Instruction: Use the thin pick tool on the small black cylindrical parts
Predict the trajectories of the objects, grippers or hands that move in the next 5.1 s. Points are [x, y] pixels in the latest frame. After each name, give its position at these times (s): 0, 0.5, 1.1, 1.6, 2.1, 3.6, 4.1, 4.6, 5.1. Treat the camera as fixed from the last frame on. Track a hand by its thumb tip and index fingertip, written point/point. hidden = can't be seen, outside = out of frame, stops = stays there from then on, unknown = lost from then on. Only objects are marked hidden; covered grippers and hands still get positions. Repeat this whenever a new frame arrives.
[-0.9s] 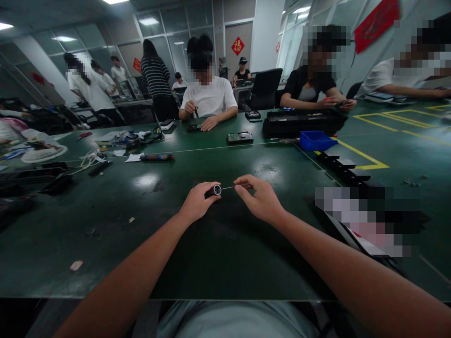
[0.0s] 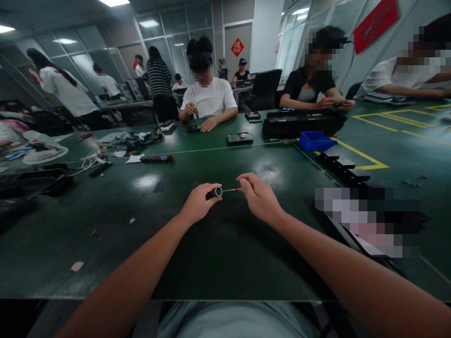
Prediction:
thin metal pick tool: [235, 190] [238, 189] [237, 184] [237, 187] [233, 187] [237, 184] [240, 186] [245, 171] [244, 173]
black cylindrical part with silver rim: [215, 192] [217, 192] [217, 193] [217, 193] [213, 191] [216, 192] [217, 194] [216, 186] [179, 188]
left hand: [220, 198]/[222, 186] [221, 197]/[226, 185] [222, 198]/[224, 185] [222, 198]/[224, 186] [218, 196]/[220, 184] [221, 197]/[224, 184] [222, 200]/[224, 190] [225, 188]/[222, 183] [243, 199]/[242, 196]
right hand: [242, 181]/[237, 181] [248, 172]/[245, 180] [245, 174]/[243, 178] [240, 176]/[248, 193] [237, 188]/[232, 184] [248, 172]/[244, 177] [252, 170]/[249, 178] [257, 168]/[254, 166] [257, 170]/[253, 168]

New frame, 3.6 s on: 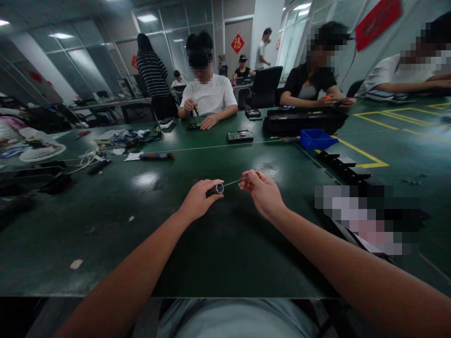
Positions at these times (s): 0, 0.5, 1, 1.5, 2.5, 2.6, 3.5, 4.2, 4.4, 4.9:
thin metal pick tool: [237, 182] [240, 184] [245, 169] [244, 170] [243, 173] [242, 174] stops
black cylindrical part with silver rim: [216, 190] [217, 192] [216, 184] [178, 186] [100, 189] [86, 196] [62, 207] stops
left hand: [221, 195]/[224, 182] [222, 198]/[224, 188] [225, 186]/[222, 181] [243, 198]/[242, 194] [102, 184]/[104, 178] [89, 192]/[89, 184] [66, 204]/[64, 196] unknown
right hand: [248, 169]/[244, 175] [253, 168]/[249, 176] [258, 166]/[255, 164] [258, 167]/[254, 165] [254, 169]/[250, 169] [253, 169]/[249, 169] stops

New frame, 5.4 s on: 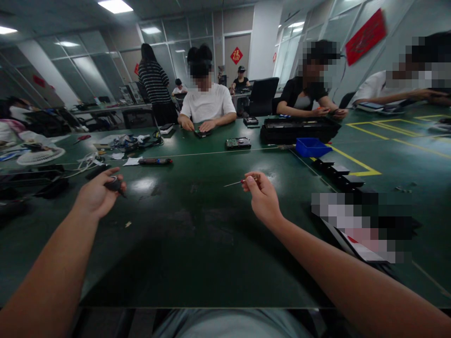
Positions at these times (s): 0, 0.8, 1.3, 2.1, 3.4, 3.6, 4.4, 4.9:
thin metal pick tool: [237, 183] [237, 182] [234, 189] [233, 191] [233, 194] [233, 193] [238, 189] [240, 180]
black cylindrical part with silver rim: [113, 185] [215, 193] stops
left hand: [118, 181]/[119, 171] [217, 202]/[221, 185] [217, 201]/[221, 189] stops

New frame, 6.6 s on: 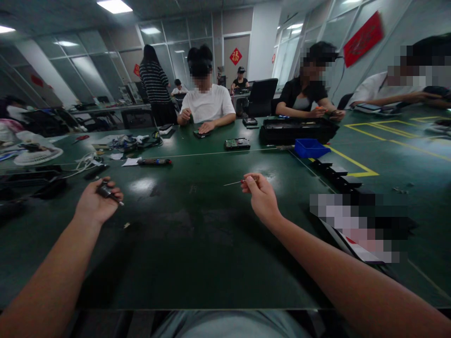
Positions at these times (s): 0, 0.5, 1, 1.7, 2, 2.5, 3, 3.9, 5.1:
thin metal pick tool: [237, 183] [237, 183] [236, 183] [235, 184] [236, 183] [235, 183] [235, 183] [236, 183] [230, 189]
black cylindrical part with silver rim: [106, 192] [69, 206] [63, 209] [59, 213] [62, 212] [66, 211] [100, 192] [213, 197] [210, 195]
left hand: [107, 181]/[109, 180] [70, 201]/[68, 198] [64, 205]/[58, 199] [62, 210]/[52, 202] unknown
right hand: [248, 177]/[244, 177] [247, 176]/[243, 177] [246, 177]/[242, 178] [246, 177]/[241, 178] [246, 176]/[241, 178] [246, 177]/[241, 178] [246, 177]/[242, 178] [246, 177]/[242, 178] [239, 184]/[236, 184]

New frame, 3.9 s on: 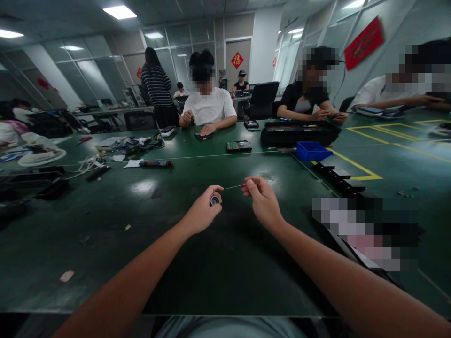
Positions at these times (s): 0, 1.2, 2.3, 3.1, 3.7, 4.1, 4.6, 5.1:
thin metal pick tool: [238, 186] [232, 192] [231, 198] [232, 194] [235, 196] [235, 194] [232, 196] [232, 199]
right hand: [248, 180]/[244, 181] [241, 187]/[238, 187] [235, 191]/[232, 199] [237, 189]/[238, 190] [246, 181]/[243, 188] [243, 184]/[240, 189] [236, 190]/[236, 195] [237, 188]/[233, 193]

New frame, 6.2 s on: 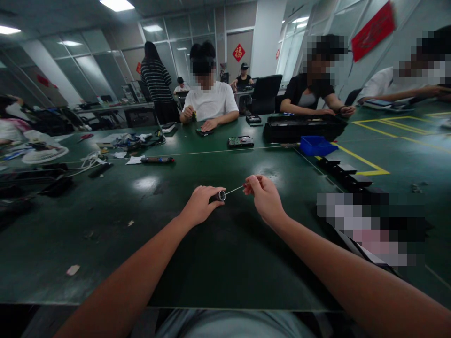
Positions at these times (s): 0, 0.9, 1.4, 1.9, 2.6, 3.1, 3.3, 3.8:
right hand: [250, 175]/[246, 182] [241, 183]/[241, 190] [242, 183]/[237, 186] [242, 182]/[241, 183] [247, 177]/[244, 182] [240, 181]/[242, 191] [240, 188]/[236, 186] [241, 187]/[236, 180]

